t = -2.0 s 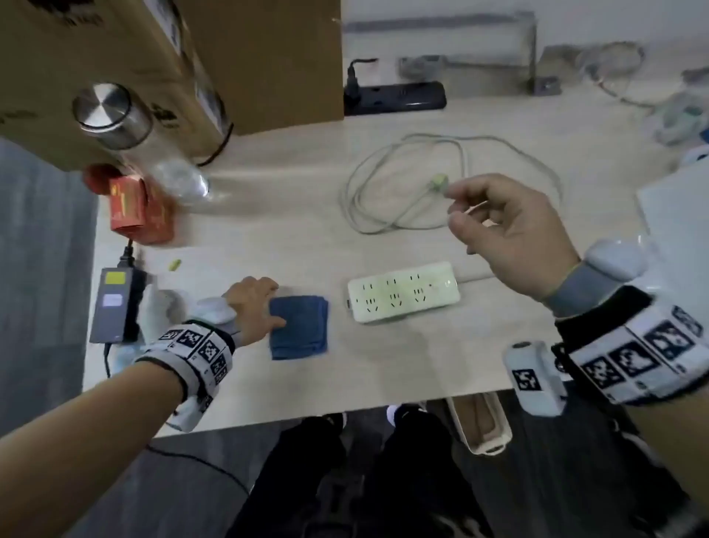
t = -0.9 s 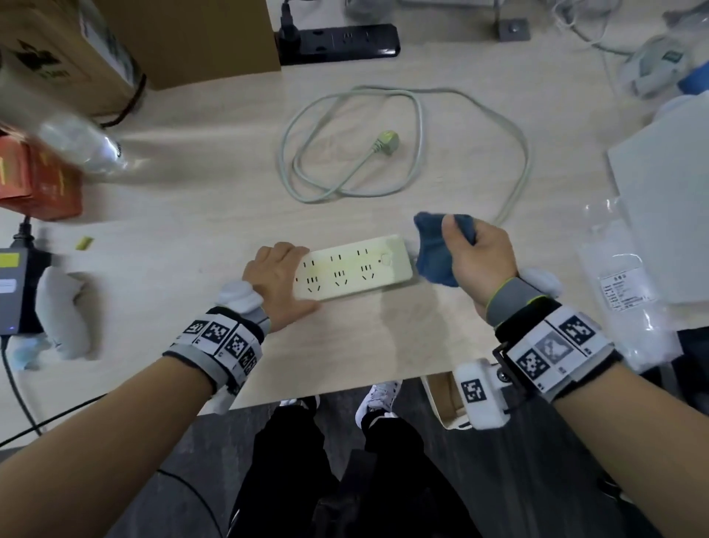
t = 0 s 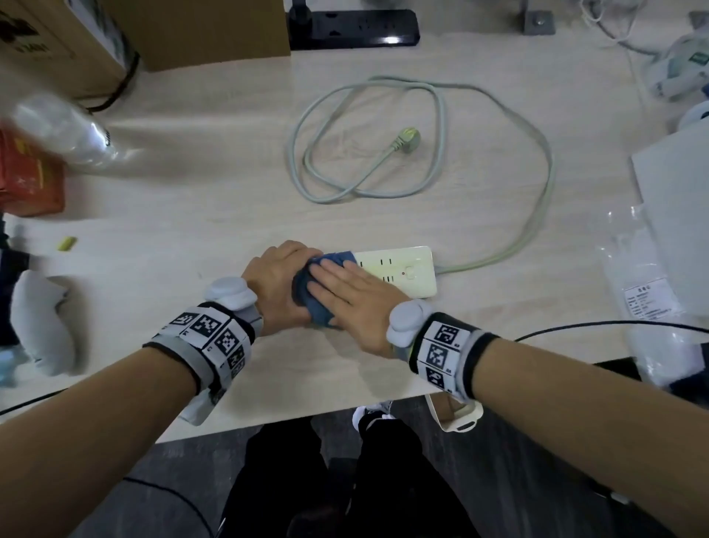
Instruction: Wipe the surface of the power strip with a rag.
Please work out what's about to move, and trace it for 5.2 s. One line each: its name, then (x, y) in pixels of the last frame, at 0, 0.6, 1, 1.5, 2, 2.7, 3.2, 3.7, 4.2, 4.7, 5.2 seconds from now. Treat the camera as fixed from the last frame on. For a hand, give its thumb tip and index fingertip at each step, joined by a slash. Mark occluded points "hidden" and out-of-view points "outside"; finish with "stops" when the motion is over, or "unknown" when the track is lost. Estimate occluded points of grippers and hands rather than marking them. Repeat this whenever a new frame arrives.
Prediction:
blue rag: (319, 285) (318, 281) (394, 273) (418, 272) (376, 256) (398, 260) (334, 279) (329, 271) (392, 260) (392, 271) (329, 276)
white power strip with cord: (377, 274) (382, 275) (370, 279) (373, 281) (372, 284) (372, 282) (397, 267) (375, 279) (371, 282) (366, 284) (384, 279)
left hand: (327, 317)/(324, 260) (333, 316)/(323, 263) (328, 316)/(324, 263) (328, 313)/(324, 261) (328, 314)/(325, 262) (329, 315)/(316, 257) (332, 309)/(313, 270) (326, 311)/(311, 263) (325, 310)/(312, 261) (325, 308)/(309, 255) (316, 300)/(312, 266)
right hand: (336, 317)/(316, 284) (346, 314)/(317, 280) (421, 304)/(393, 271) (434, 297)/(423, 257) (403, 263)/(391, 264) (436, 296)/(411, 274) (373, 301)/(349, 293) (352, 280)/(344, 276) (415, 275)/(411, 274) (434, 301)/(394, 277) (353, 322)/(321, 291)

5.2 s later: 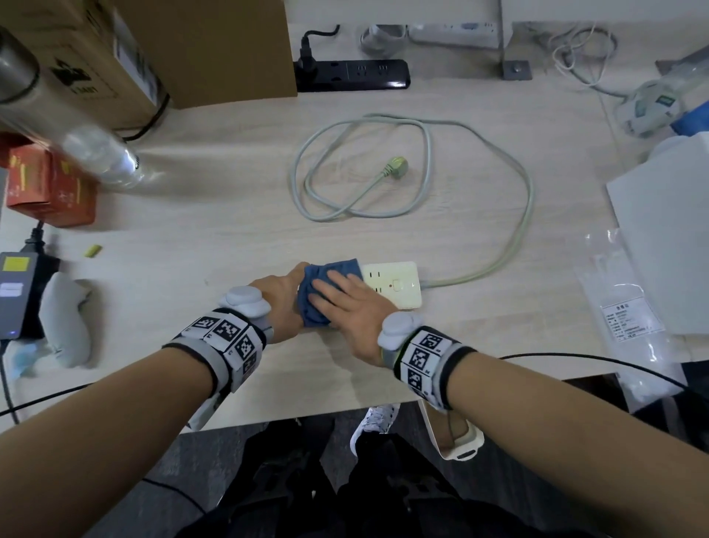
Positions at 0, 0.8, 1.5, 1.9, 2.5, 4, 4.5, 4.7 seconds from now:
blue rag: (327, 291) (331, 293) (378, 288) (366, 278) (382, 267) (373, 261) (295, 271) (337, 269)
white power strip with cord: (370, 286) (371, 284) (339, 289) (345, 295) (345, 268) (341, 265) (368, 262) (314, 266)
left hand: (311, 307)/(309, 276) (312, 310)/(306, 276) (314, 313)/(299, 272) (320, 299)/(305, 302) (309, 275)/(308, 261) (305, 278)/(304, 265) (299, 276)/(298, 273) (304, 278)/(305, 265)
right hand: (344, 329)/(315, 299) (352, 323)/(327, 298) (402, 315)/(394, 282) (383, 290)/(375, 267) (396, 285)/(393, 262) (393, 269)/(387, 264) (308, 278)/(297, 277) (360, 279)/(350, 281)

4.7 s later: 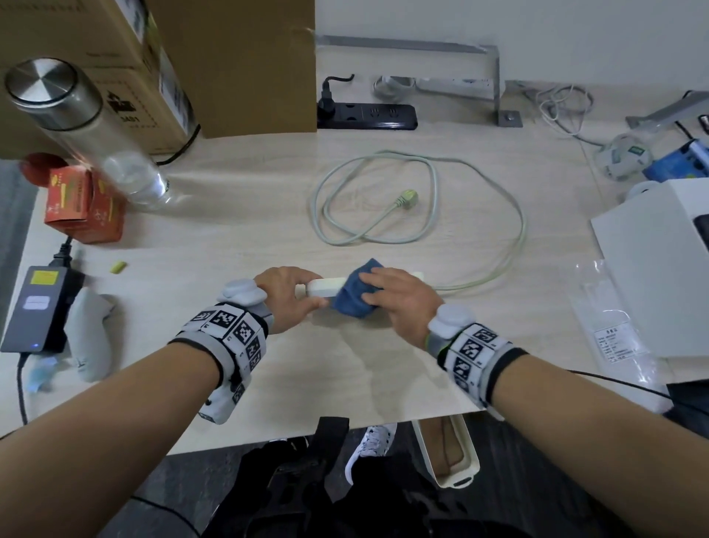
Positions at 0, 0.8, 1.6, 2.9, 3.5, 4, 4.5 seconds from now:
blue rag: (357, 289) (330, 294) (386, 324) (385, 288) (396, 305) (320, 313) (391, 308)
white power strip with cord: (335, 286) (406, 281) (363, 327) (358, 303) (361, 309) (390, 306) (360, 309)
left hand: (325, 297)/(325, 286) (320, 297)/(321, 293) (333, 365)/(334, 312) (324, 308)/(318, 285) (324, 327)/(319, 309) (324, 321)/(313, 311) (325, 324)/(319, 308)
right hand: (379, 299)/(368, 301) (368, 316)/(350, 304) (404, 318)/(393, 314) (414, 308)/(403, 300) (432, 320)/(409, 304) (359, 349)/(334, 322) (429, 324)/(406, 308)

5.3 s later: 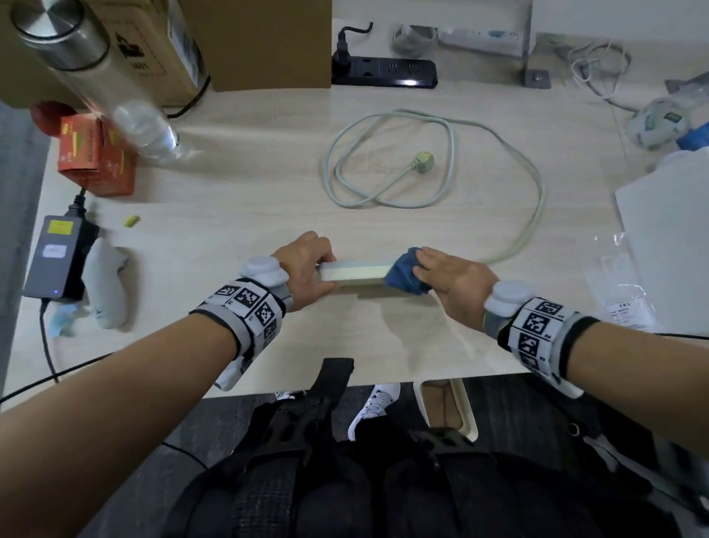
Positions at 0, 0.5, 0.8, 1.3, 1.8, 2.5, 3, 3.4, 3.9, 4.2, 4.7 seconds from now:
blue rag: (408, 273) (341, 274) (457, 278) (420, 258) (429, 241) (427, 241) (402, 262) (397, 260) (323, 265) (401, 259) (340, 268)
white power strip with cord: (371, 272) (409, 265) (380, 270) (372, 275) (375, 269) (359, 268) (366, 268) (363, 269) (376, 262) (362, 269) (365, 268)
left hand: (335, 284)/(329, 268) (333, 282)/(325, 270) (333, 287)/(327, 270) (333, 269)/(329, 273) (347, 293)/(335, 257) (335, 289)/(304, 244) (334, 300)/(325, 241) (329, 297)/(324, 247) (333, 298)/(327, 255) (328, 296)/(324, 247) (328, 298)/(323, 250)
right hand: (450, 302)/(425, 284) (379, 294)/(367, 294) (485, 311)/(458, 292) (443, 266)/(429, 254) (447, 251)/(440, 239) (441, 249)/(436, 240) (421, 253)/(419, 232) (414, 275)/(404, 260) (342, 288)/(335, 278) (417, 270)/(409, 264) (356, 287)/(345, 280)

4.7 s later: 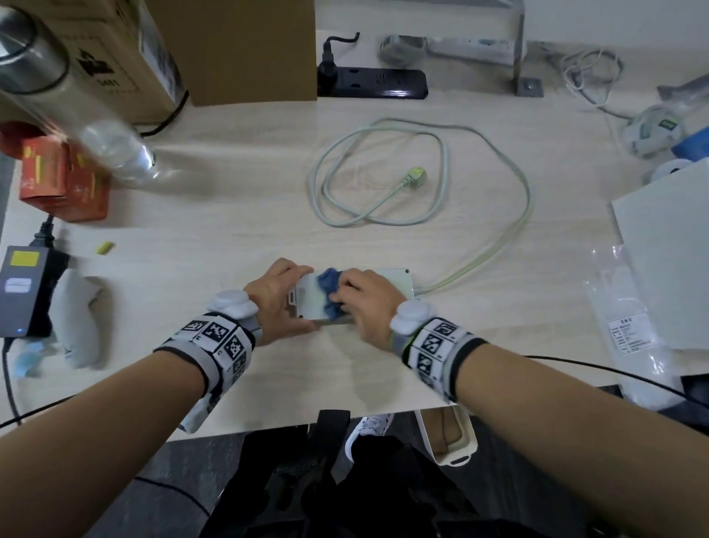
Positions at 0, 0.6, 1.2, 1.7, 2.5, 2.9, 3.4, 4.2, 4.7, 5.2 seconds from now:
blue rag: (330, 293) (337, 293) (376, 287) (379, 283) (386, 282) (318, 290) (364, 285) (364, 286) (380, 285) (325, 291)
right hand: (348, 312)/(336, 305) (357, 321)/(329, 303) (391, 318)/(360, 291) (396, 301)/(369, 286) (406, 304)/(384, 284) (324, 328)/(300, 309) (389, 317)/(350, 293) (382, 320)/(348, 286) (408, 322)/(371, 293) (336, 317)/(306, 290)

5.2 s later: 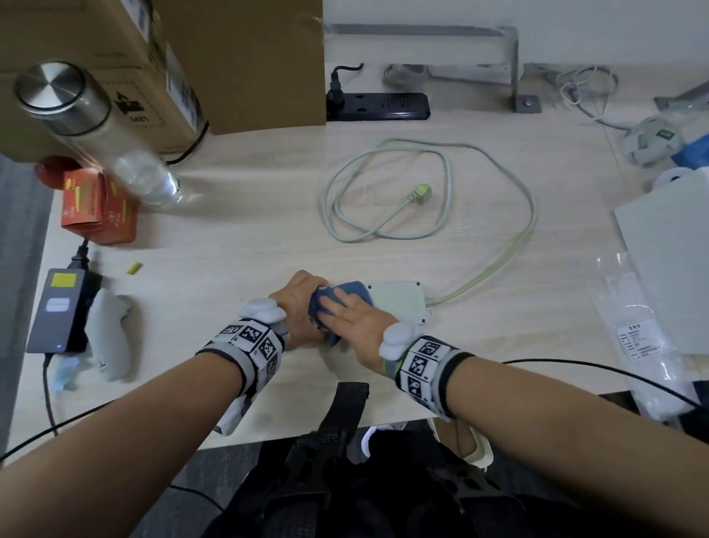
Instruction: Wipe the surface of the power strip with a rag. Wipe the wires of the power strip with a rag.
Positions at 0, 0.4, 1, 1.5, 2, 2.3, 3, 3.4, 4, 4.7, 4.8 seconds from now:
blue rag: (338, 304) (410, 304) (406, 300) (348, 302) (436, 292) (482, 278) (478, 174) (456, 156) (483, 128) (458, 141) (487, 128)
white power strip with cord: (374, 302) (371, 307) (371, 307) (390, 296) (380, 306) (395, 304) (425, 266) (397, 245) (422, 182) (373, 244) (366, 250)
left hand: (331, 334)/(329, 288) (336, 338)/(330, 290) (360, 329)/(353, 282) (356, 331)/(356, 274) (361, 329)/(362, 277) (399, 339)/(395, 273) (454, 263)/(445, 211) (449, 242)/(422, 196) (437, 194)/(433, 147) (420, 157)/(395, 188) (415, 169)/(389, 201)
right hand: (349, 328)/(320, 303) (432, 341)/(403, 315) (419, 314)/(407, 292) (362, 334)/(352, 320) (450, 298)/(442, 289) (499, 275)/(491, 275) (488, 170)/(468, 173) (470, 140)/(440, 146) (502, 109)/(478, 114) (470, 121)/(458, 130) (499, 109)/(484, 112)

